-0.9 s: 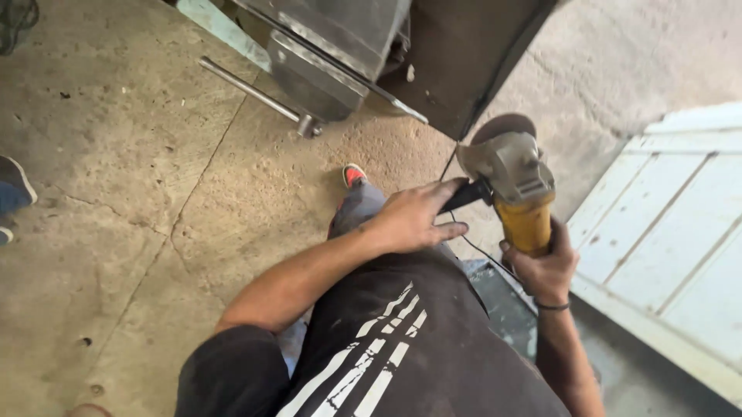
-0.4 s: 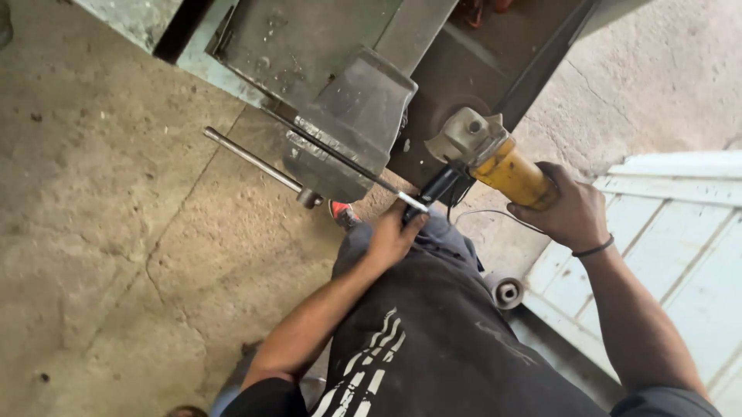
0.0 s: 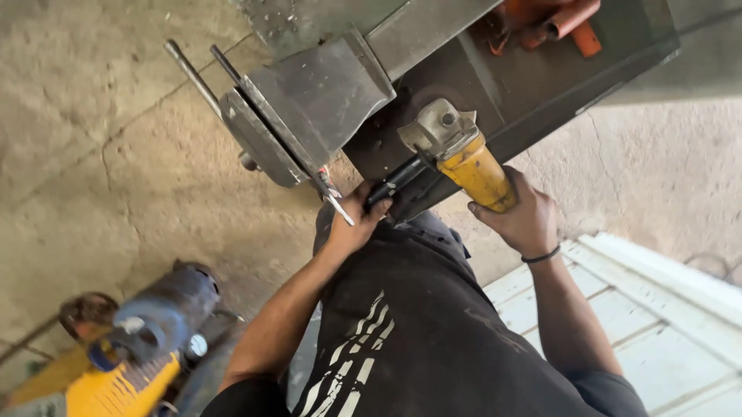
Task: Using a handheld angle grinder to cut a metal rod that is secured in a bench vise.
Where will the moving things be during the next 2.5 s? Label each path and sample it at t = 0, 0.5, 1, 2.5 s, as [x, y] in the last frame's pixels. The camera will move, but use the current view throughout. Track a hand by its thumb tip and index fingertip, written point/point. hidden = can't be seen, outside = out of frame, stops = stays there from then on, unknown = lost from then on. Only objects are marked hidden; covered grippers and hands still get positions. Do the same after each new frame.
yellow angle grinder: [459, 154] [469, 143] [470, 147] [418, 139]
steel vise handle: [209, 100] [209, 100] [209, 100] [233, 109]
left hand: [388, 199]/[381, 186] [401, 186]/[390, 175] [399, 187]/[385, 168] [233, 79]/[226, 88]
right hand: [474, 208]/[501, 169] [480, 195]/[509, 161] [476, 198]/[509, 155] [210, 50]/[261, 82]

